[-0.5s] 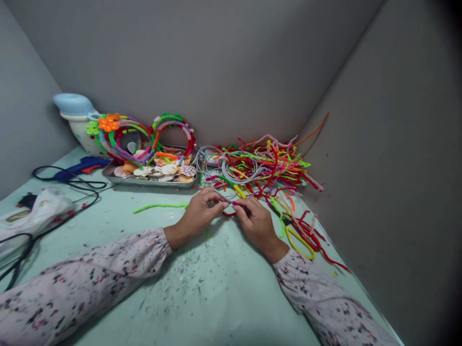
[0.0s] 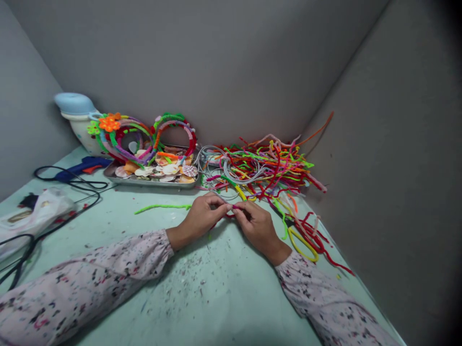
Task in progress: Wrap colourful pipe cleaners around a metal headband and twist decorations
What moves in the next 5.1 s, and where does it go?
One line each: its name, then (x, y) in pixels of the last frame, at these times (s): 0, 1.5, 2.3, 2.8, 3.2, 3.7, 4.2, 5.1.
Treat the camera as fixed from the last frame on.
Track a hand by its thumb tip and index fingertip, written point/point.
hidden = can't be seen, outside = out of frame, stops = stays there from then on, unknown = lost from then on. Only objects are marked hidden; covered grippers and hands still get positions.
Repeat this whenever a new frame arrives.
magenta pipe cleaner: (232, 208) (217, 207) (219, 207) (219, 209) (219, 208) (220, 209) (222, 213) (223, 216)
left hand: (231, 206)/(230, 212) (223, 195)/(217, 204) (225, 196)/(216, 205) (225, 198)/(216, 208) (226, 199)/(216, 208) (226, 199)/(216, 209) (227, 203)/(217, 214) (229, 205)/(221, 214)

